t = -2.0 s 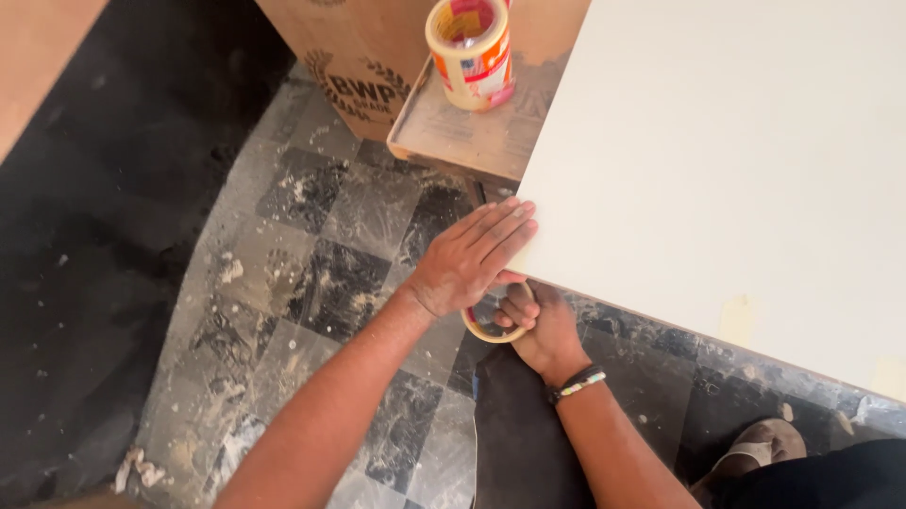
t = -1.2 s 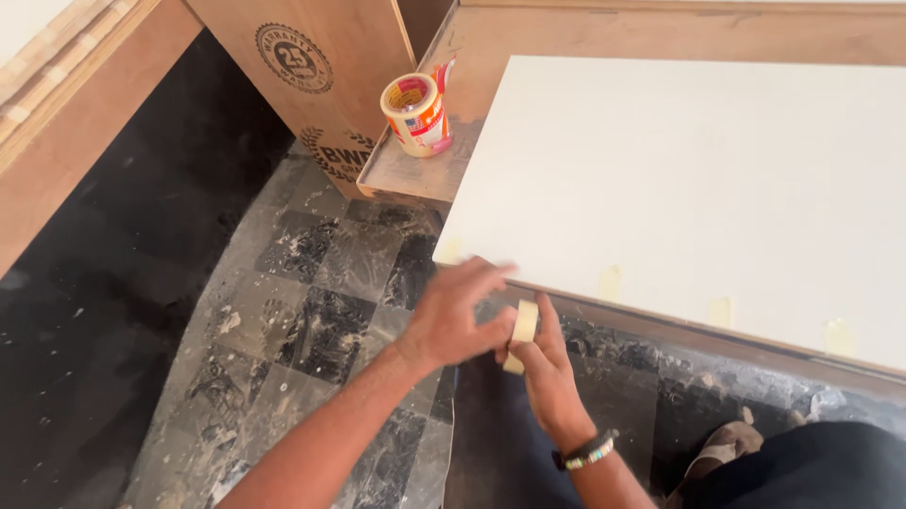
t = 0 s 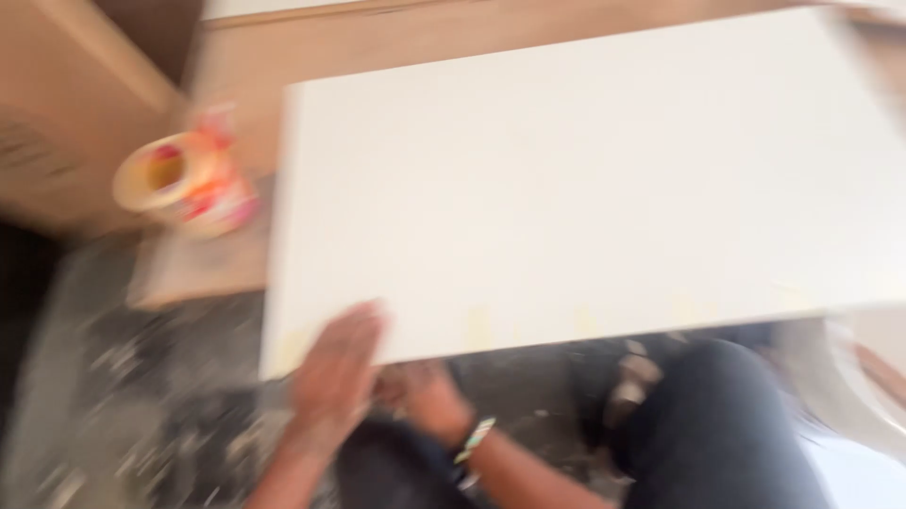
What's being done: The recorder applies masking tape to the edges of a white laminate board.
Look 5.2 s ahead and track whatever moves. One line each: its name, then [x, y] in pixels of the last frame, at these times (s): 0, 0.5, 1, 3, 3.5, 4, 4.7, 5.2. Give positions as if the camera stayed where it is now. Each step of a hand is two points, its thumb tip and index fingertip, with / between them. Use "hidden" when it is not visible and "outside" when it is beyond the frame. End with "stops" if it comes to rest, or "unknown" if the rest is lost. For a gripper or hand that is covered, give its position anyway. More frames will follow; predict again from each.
white laminate board: [580, 198] [558, 202] [583, 227] [600, 65] [586, 211] [611, 206] [661, 197] [594, 220]
single roll of masking tape: hidden [509, 375] [621, 397] hidden [553, 10] [776, 141] outside outside
left hand: [374, 355]/[376, 317] [357, 345]/[366, 316] [418, 409]/[422, 382] [538, 266]/[516, 278] unknown
right hand: [394, 382]/[393, 354] [545, 349]/[508, 352] [651, 343]/[612, 352] unknown

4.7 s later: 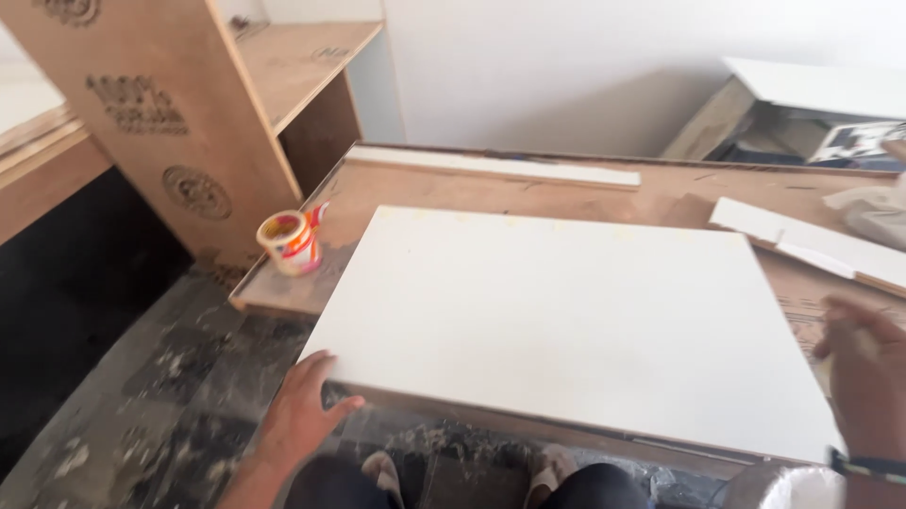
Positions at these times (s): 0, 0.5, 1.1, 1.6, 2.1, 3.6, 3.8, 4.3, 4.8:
white laminate board: [559, 311] [545, 334] [559, 330] [566, 296] stops
single roll of masking tape: [844, 361] [875, 505] [682, 479] [518, 457] [520, 439] [516, 452] [514, 450] [407, 432] [317, 416]
left hand: [358, 402]/[324, 352] [328, 415]/[295, 365] [335, 417]/[303, 365] [482, 441]/[460, 374] [524, 443]/[514, 431] [539, 400]/[540, 367] [541, 399]/[542, 369] [422, 429]/[416, 405] [326, 358]/[319, 355]
right hand: [862, 330]/[863, 321] [830, 473]/[850, 480] [848, 474]/[885, 487] [505, 465]/[536, 418] [509, 459]/[535, 406] [548, 410]/[536, 415] [542, 412]/[532, 414] [399, 433]/[414, 386] [322, 379]/[319, 382]

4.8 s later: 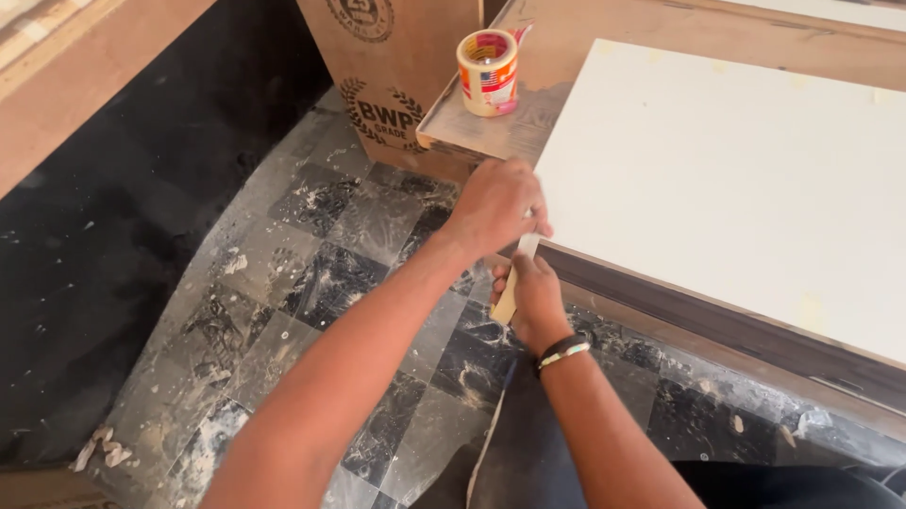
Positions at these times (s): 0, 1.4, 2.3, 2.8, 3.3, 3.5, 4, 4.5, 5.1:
single roll of masking tape: [507, 297] [566, 317] [556, 295] [534, 311] [603, 356] [607, 349] [595, 340] [595, 320] [683, 376]
left hand: [547, 236]/[538, 231] [561, 278]/[559, 226] [585, 254]/[585, 229] [571, 258]/[584, 234] [607, 311]/[604, 260] [634, 356]/[626, 336] [636, 276]/[627, 268] [640, 297]/[645, 261] [677, 322]/[670, 270]
right hand: [516, 259]/[509, 261] [558, 312]/[581, 276] [569, 283]/[563, 261] [566, 281]/[555, 287] [594, 368]/[621, 321] [599, 366]/[630, 319] [615, 315]/[601, 311] [610, 305]/[593, 319] [677, 362]/[679, 347]

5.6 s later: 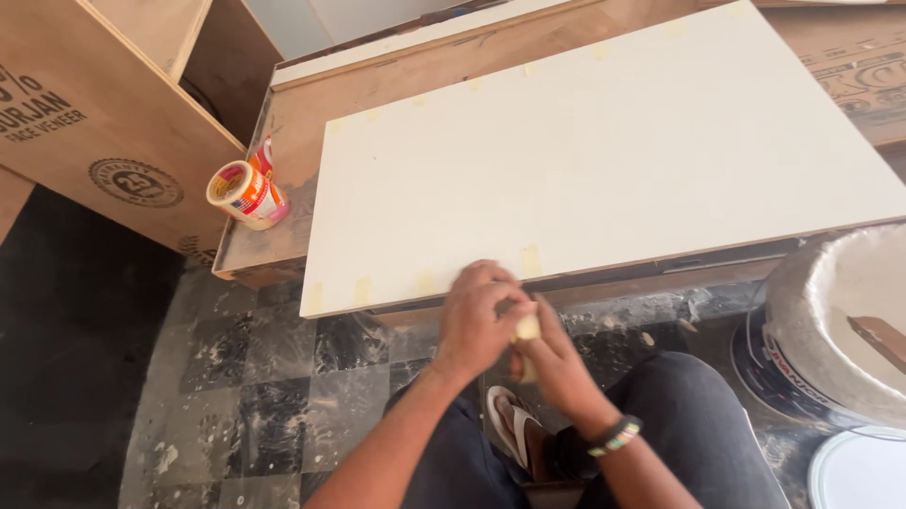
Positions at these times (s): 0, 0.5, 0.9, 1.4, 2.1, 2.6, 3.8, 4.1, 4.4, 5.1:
single roll of masking tape: [525, 344] [485, 318] [480, 321] [567, 331] [591, 311] [591, 310] [703, 317] [710, 299] [691, 295] [834, 252]
left hand: [530, 304]/[522, 305] [475, 250]/[450, 226] [489, 281]/[481, 247] [538, 299]/[511, 262] [593, 231]/[573, 221] [608, 270]/[598, 218] [722, 234]/[708, 237] [722, 216]/[690, 201] [722, 265]/[710, 206] [678, 234]/[688, 187]
right hand: [522, 337]/[520, 296] [488, 303]/[479, 280] [489, 299]/[475, 312] [553, 330]/[573, 285] [595, 278]/[581, 284] [596, 279]/[582, 278] [716, 278]/[688, 283] [727, 277]/[703, 260] [697, 269]/[676, 276] outside/[901, 211]

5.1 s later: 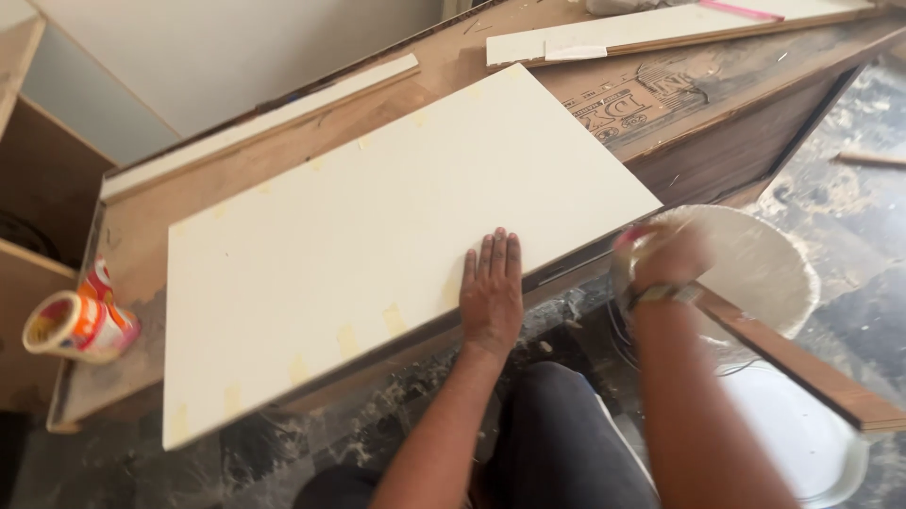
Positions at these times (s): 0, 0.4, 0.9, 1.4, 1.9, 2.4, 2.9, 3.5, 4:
single roll of masking tape: [633, 262] [650, 274] [607, 309] [584, 308] [564, 307] [633, 296] [625, 272] [638, 267] [647, 264]
left hand: [512, 276]/[509, 236] [597, 282]/[567, 255] [590, 240]/[579, 243] [600, 258]/[580, 221] [571, 249]/[568, 218] [638, 265]/[625, 269] [620, 201]/[596, 194] [620, 221]/[615, 179] [636, 241]/[624, 200]
right hand: [681, 223]/[663, 223] [654, 269]/[646, 234] [597, 277]/[588, 289] [582, 267]/[569, 271] [571, 264]/[569, 274] [630, 299]/[624, 243] [630, 245]/[610, 253] [619, 233]/[596, 225] [696, 219]/[639, 229]

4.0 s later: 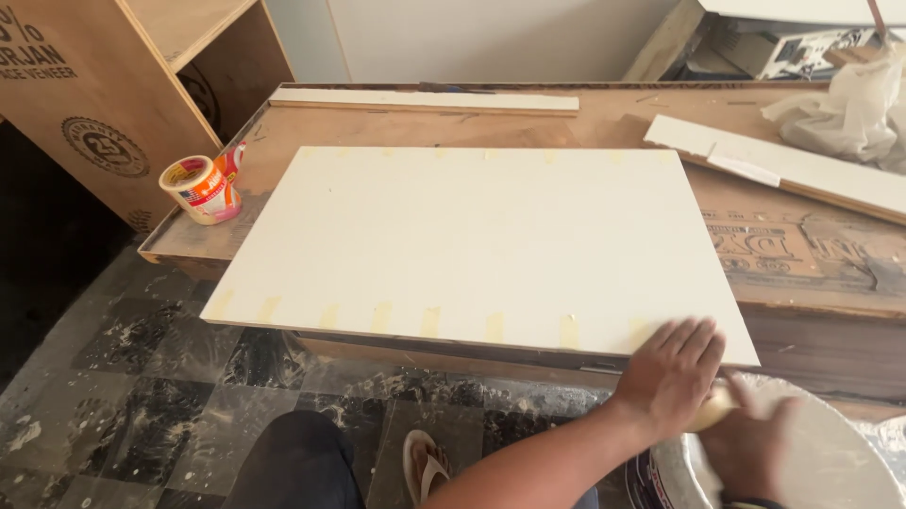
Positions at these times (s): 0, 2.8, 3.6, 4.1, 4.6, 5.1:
white laminate board: [488, 240] hidden [439, 227] stops
single roll of masking tape: [708, 410] hidden [329, 420] [322, 409] [327, 381] [323, 395]
left hand: [706, 381]/[714, 333] [394, 173]/[380, 156] [316, 395]/[315, 383] [320, 369]/[316, 371] [324, 314]/[317, 295] [335, 362]/[340, 315]

